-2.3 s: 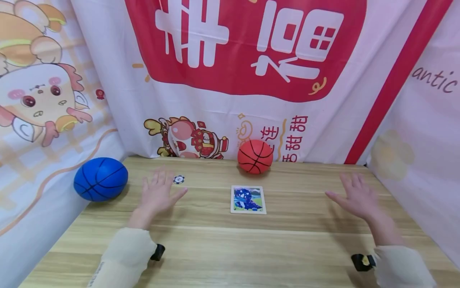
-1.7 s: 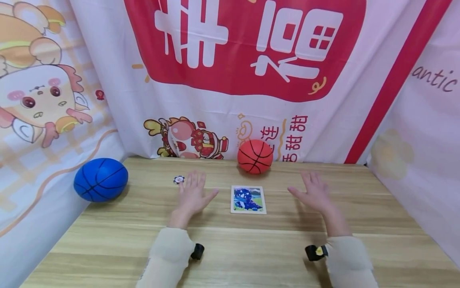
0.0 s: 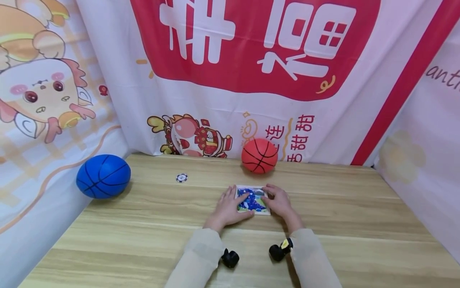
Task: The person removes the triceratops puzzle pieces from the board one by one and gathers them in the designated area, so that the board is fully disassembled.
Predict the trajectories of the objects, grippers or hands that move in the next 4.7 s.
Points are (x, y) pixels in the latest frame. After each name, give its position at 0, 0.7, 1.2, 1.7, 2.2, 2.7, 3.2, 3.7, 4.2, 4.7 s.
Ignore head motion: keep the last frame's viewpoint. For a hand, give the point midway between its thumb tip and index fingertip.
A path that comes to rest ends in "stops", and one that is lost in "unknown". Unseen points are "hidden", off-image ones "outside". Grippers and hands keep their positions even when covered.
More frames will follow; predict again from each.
puzzle piece with sky and mountain: (260, 192) (260, 192) (260, 192) (260, 191) (260, 191) (261, 190) (268, 187) (292, 184) (318, 188) (328, 191)
right hand: (258, 191) (258, 192) (258, 192) (258, 191) (258, 188) (259, 188) (267, 185) (290, 184) (315, 187) (326, 189)

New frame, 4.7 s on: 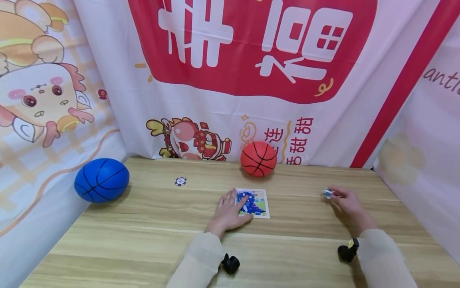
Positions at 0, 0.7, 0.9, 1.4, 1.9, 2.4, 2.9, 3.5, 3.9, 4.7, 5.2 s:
right hand: (326, 192) (327, 197) (326, 197) (326, 196) (325, 189) (298, 180) (270, 184) (256, 192) (252, 195) stops

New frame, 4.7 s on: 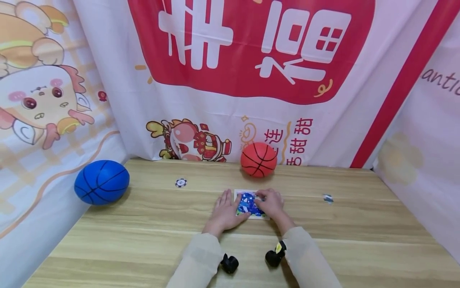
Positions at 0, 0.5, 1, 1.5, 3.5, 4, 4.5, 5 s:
puzzle piece with dark blue frill: (251, 196) (251, 196) (251, 196) (250, 195) (309, 187) (316, 194) (313, 196) (312, 196)
right hand: (251, 197) (251, 197) (251, 196) (250, 193) (309, 187) (316, 193) stops

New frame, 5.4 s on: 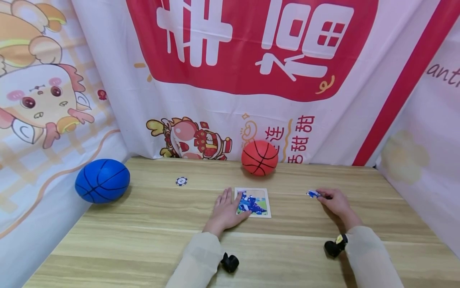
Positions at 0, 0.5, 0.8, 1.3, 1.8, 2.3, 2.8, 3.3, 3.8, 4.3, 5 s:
right hand: (314, 193) (314, 192) (316, 190) (305, 185) (275, 185) (251, 190) (243, 195) (241, 196) (241, 196) (241, 193) (241, 191)

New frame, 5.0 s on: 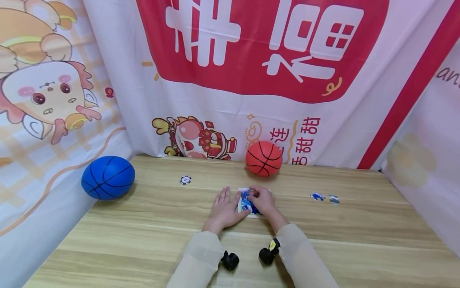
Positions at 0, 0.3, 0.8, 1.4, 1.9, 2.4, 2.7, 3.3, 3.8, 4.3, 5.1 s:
blue and white corner puzzle piece: (246, 194) (248, 191) (260, 186) (290, 185) (306, 187) (304, 193) (302, 194) stops
right hand: (245, 191) (247, 190) (259, 186) (289, 184) (306, 187) (304, 192) (302, 193) (300, 193) (301, 193) (303, 188) (276, 190)

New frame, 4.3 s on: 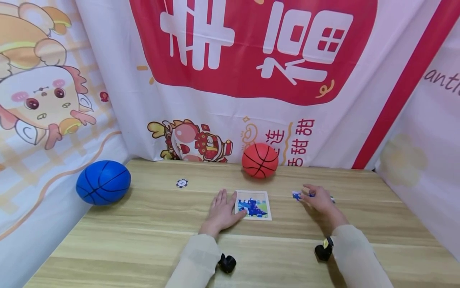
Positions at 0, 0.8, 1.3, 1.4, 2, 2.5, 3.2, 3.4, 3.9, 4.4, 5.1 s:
green puzzle piece: (262, 206) (262, 206) (262, 206) (262, 206) (263, 205) (263, 204) (263, 204) (267, 203) (285, 201) (310, 203) (336, 207)
right hand: (299, 189) (272, 192) (259, 200) (259, 201) (258, 202) (259, 202) (262, 201) (266, 201) (284, 201) (310, 203) (334, 206)

